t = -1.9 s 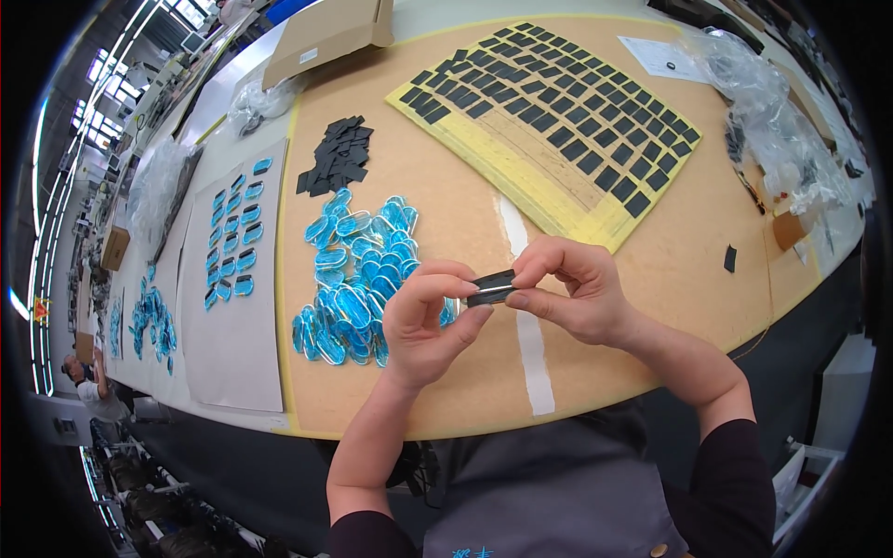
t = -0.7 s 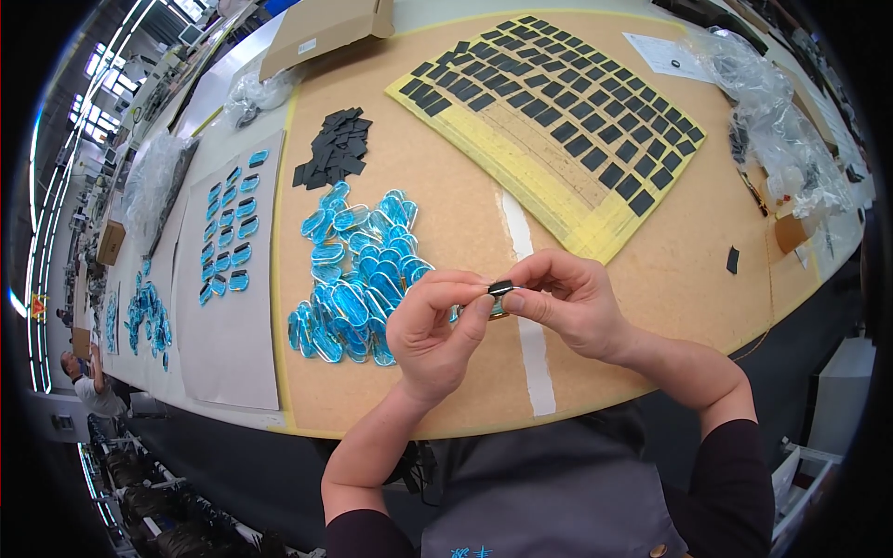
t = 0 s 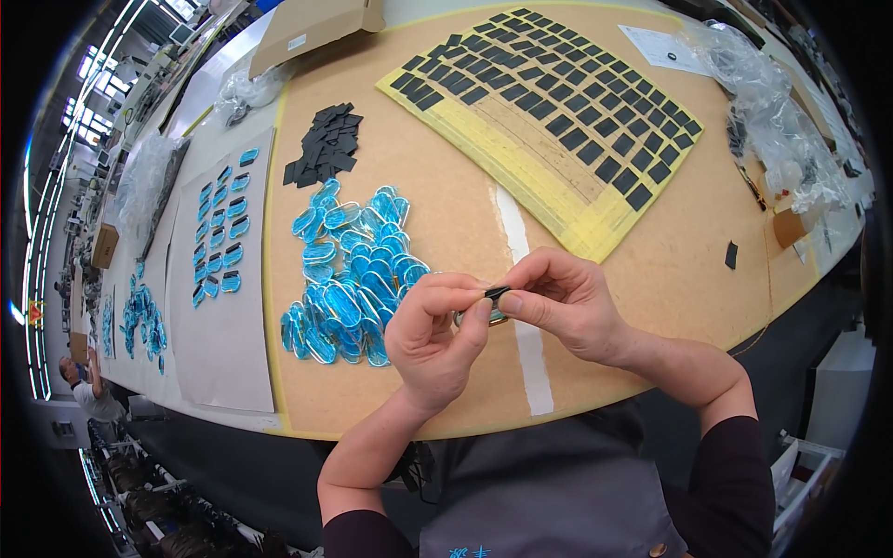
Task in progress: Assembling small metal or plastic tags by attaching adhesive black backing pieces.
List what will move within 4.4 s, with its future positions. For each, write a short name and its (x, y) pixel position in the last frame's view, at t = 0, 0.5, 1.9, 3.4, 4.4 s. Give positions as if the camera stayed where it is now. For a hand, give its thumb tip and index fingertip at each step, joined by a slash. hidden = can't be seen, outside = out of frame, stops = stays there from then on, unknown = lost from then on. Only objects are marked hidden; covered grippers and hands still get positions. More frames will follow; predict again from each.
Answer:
blue oval metal tag: (493, 311) (492, 313) (498, 321) (508, 308) (511, 310)
left hand: (485, 309)/(477, 299) (483, 308)/(475, 298) (491, 315)/(483, 302) (500, 318)/(476, 288) (494, 306)/(494, 290)
right hand: (511, 303)/(503, 289) (509, 302)/(505, 290) (512, 313)/(516, 302) (521, 305)/(516, 293) (520, 303)/(521, 292)

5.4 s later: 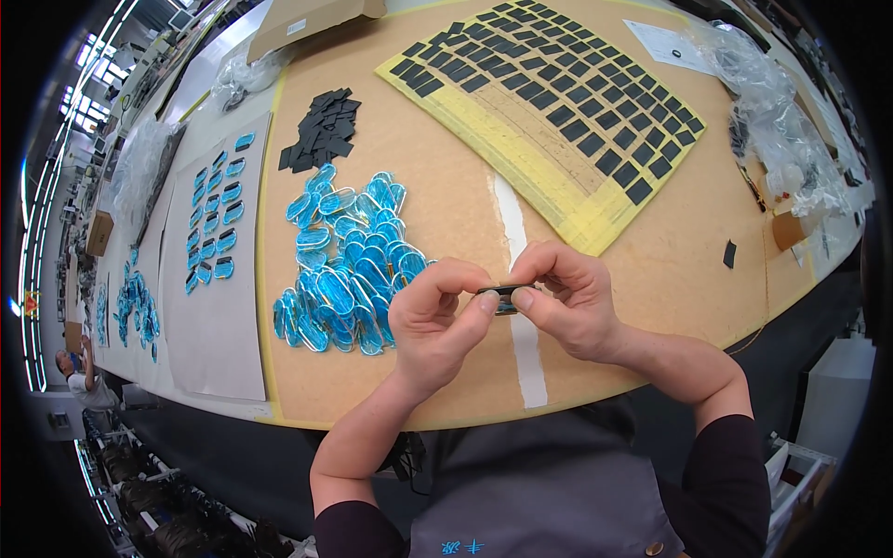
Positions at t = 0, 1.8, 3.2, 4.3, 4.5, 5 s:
blue oval metal tag: (505, 304) (495, 297) (477, 289) (486, 323) (484, 324) (477, 312)
black adhesive backing piece: (504, 290) (491, 281) (494, 278) (502, 324) (496, 327) (492, 301)
left hand: (488, 300)/(486, 286) (476, 292)/(471, 279) (474, 275)/(484, 276) (487, 286)/(499, 306) (482, 288)/(495, 309) (464, 276)/(478, 298)
right hand: (517, 299)/(515, 286) (518, 290)/(518, 277) (501, 294)/(511, 303) (507, 299)/(521, 318) (504, 302)/(516, 321) (495, 320)/(508, 330)

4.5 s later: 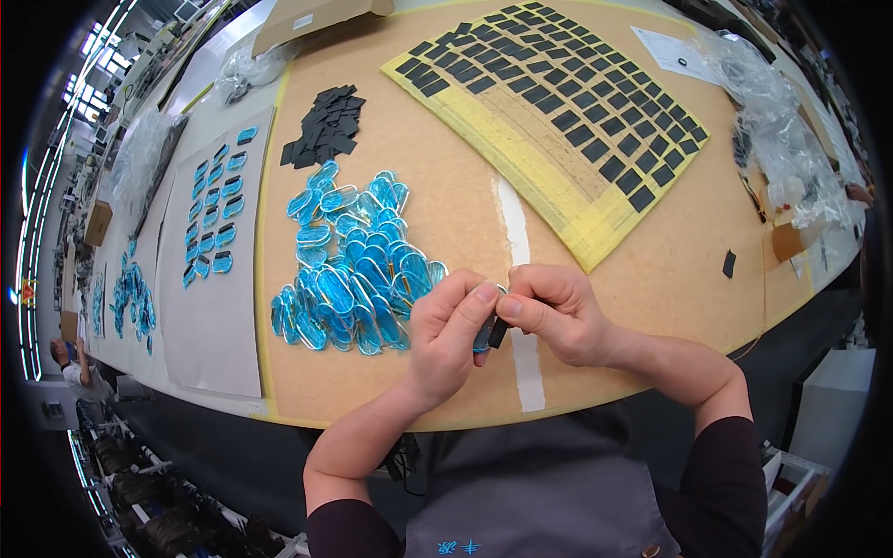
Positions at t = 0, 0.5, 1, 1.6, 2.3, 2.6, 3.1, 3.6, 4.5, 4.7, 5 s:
blue oval metal tag: (486, 328) (478, 315) (480, 311) (488, 321) (481, 287) (484, 287) (498, 294) (504, 308) (484, 316) (490, 313) (480, 305)
black adhesive backing piece: (498, 331) (494, 305) (494, 299) (504, 313) (502, 286) (506, 281) (509, 293) (512, 305) (486, 310) (491, 305) (489, 297)
left hand: (485, 291)/(497, 313) (467, 279)/(480, 301) (469, 274)/(482, 296) (484, 285)/(491, 283) (486, 316)/(497, 313) (490, 309)/(504, 307) (494, 305)/(487, 282) (490, 319)/(491, 297) (495, 320)/(496, 300) (500, 307)/(497, 298) (487, 286)/(479, 285)
right hand: (507, 306)/(517, 325) (497, 324)/(509, 334) (495, 330)/(514, 339) (509, 310)/(527, 325) (517, 298)/(522, 301) (516, 309)/(530, 307) (516, 308)/(528, 287) (513, 323)/(519, 306) (517, 315)/(520, 311) (519, 306)/(522, 304) (504, 289)/(505, 287)

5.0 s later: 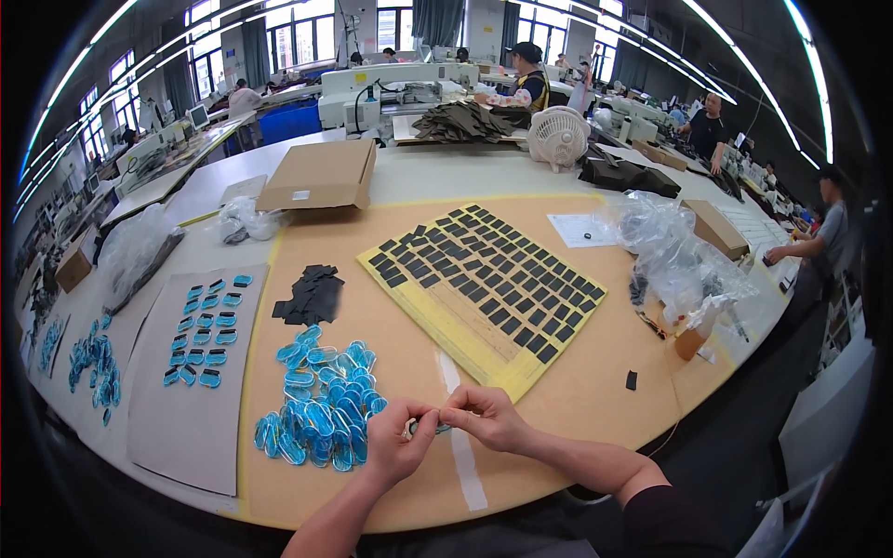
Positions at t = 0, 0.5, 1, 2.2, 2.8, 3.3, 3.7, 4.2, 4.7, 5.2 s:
blue oval metal tag: (430, 428) (433, 423) (439, 435) (444, 433) (441, 417) (440, 420) (442, 414) (443, 425) (438, 441) (442, 446)
black adhesive backing piece: (436, 421) (433, 414) hidden hidden (445, 405) (450, 419) (455, 406) (453, 419) (450, 434) (448, 434)
right hand: (446, 417)/(447, 418) (452, 416)/(449, 414) (452, 425)/(451, 426) (450, 425)/(450, 422) (459, 412)/(455, 404) (457, 423)/(456, 415) (466, 409)/(455, 414) (462, 423)/(463, 427) (455, 432)/(460, 438) (454, 435)/(462, 437)

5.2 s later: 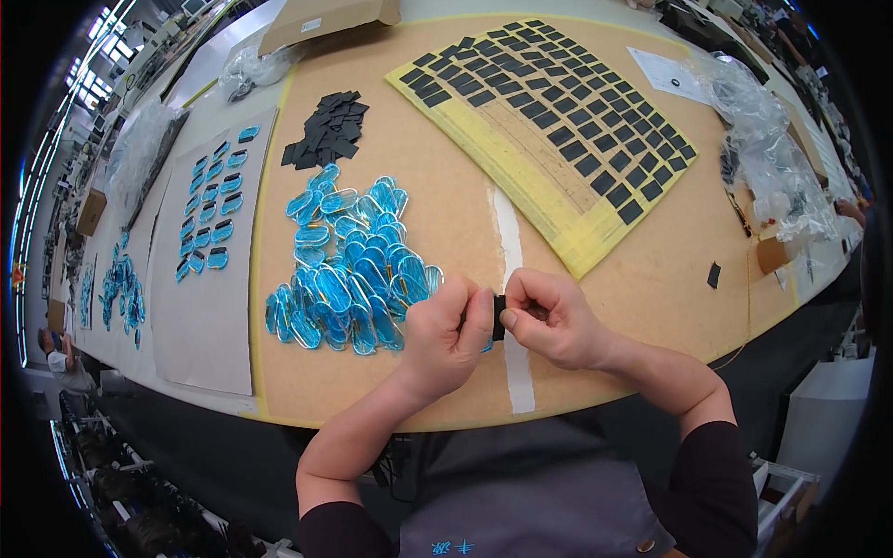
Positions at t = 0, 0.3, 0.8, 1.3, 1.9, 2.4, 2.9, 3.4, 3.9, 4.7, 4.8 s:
blue oval metal tag: (488, 335) (486, 328) (485, 331) (484, 337) (495, 305) (496, 314) (502, 316) (498, 310) (506, 305) (507, 285) (506, 285)
black adhesive backing piece: (498, 317) (503, 320) (498, 321) (502, 332) (510, 295) (509, 311) (510, 312) (503, 311) (520, 305) (511, 273) (510, 273)
left hand: (485, 292)/(480, 312) (481, 287)/(487, 309) (480, 293)/(481, 315) (478, 292)/(484, 319) (494, 304)/(495, 299) (500, 318)/(501, 303) (488, 316)/(495, 306) (484, 306)/(506, 290) (496, 309)/(504, 292) (486, 285)/(506, 282) (484, 283)/(504, 283)
right hand: (506, 318)/(517, 322) (505, 322)/(516, 325) (508, 320)/(519, 324) (510, 321)/(521, 330) (519, 313)/(522, 303) (516, 328)/(517, 318) (514, 326)/(518, 316) (520, 322)/(506, 314) (520, 325)/(518, 308) (525, 292)/(513, 285) (526, 293)/(510, 284)

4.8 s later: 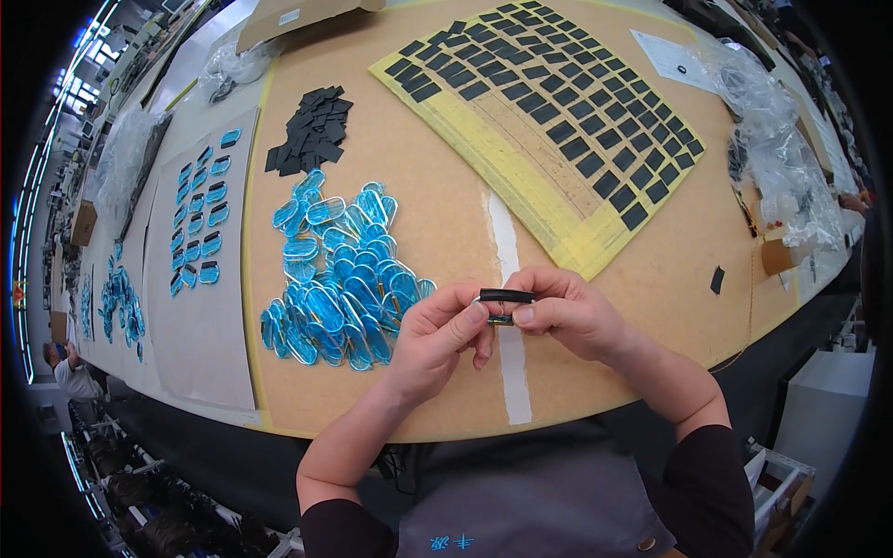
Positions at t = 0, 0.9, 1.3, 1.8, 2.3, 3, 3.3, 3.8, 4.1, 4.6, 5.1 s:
blue oval metal tag: (502, 308) (502, 334) (504, 349) (504, 352) (497, 343) (490, 369) (480, 366) (489, 368) (480, 366) (479, 365) (476, 359)
black adhesive backing piece: (507, 296) (512, 334) (514, 326) (512, 327) (504, 324) (506, 360) (498, 359) (500, 374) (494, 356) (494, 347) (489, 343)
left hand: (479, 309)/(500, 306) (495, 335)/(510, 316) (491, 331)/(517, 297) (492, 332)/(520, 307) (484, 328)/(506, 303) (484, 342)/(496, 315) (479, 336)/(497, 303) (492, 350)/(498, 321) (481, 334)/(484, 309) (473, 328)/(476, 303) (471, 324)/(470, 295)
right hand: (523, 317)/(506, 306) (512, 360)/(517, 354) (519, 345)/(502, 342) (517, 339)/(500, 336) (510, 342)/(524, 342) (505, 361)/(529, 361) (511, 349)/(524, 358) (506, 363)/(521, 366) (498, 359)/(520, 366) (493, 371)/(515, 373) (492, 364)/(509, 373)

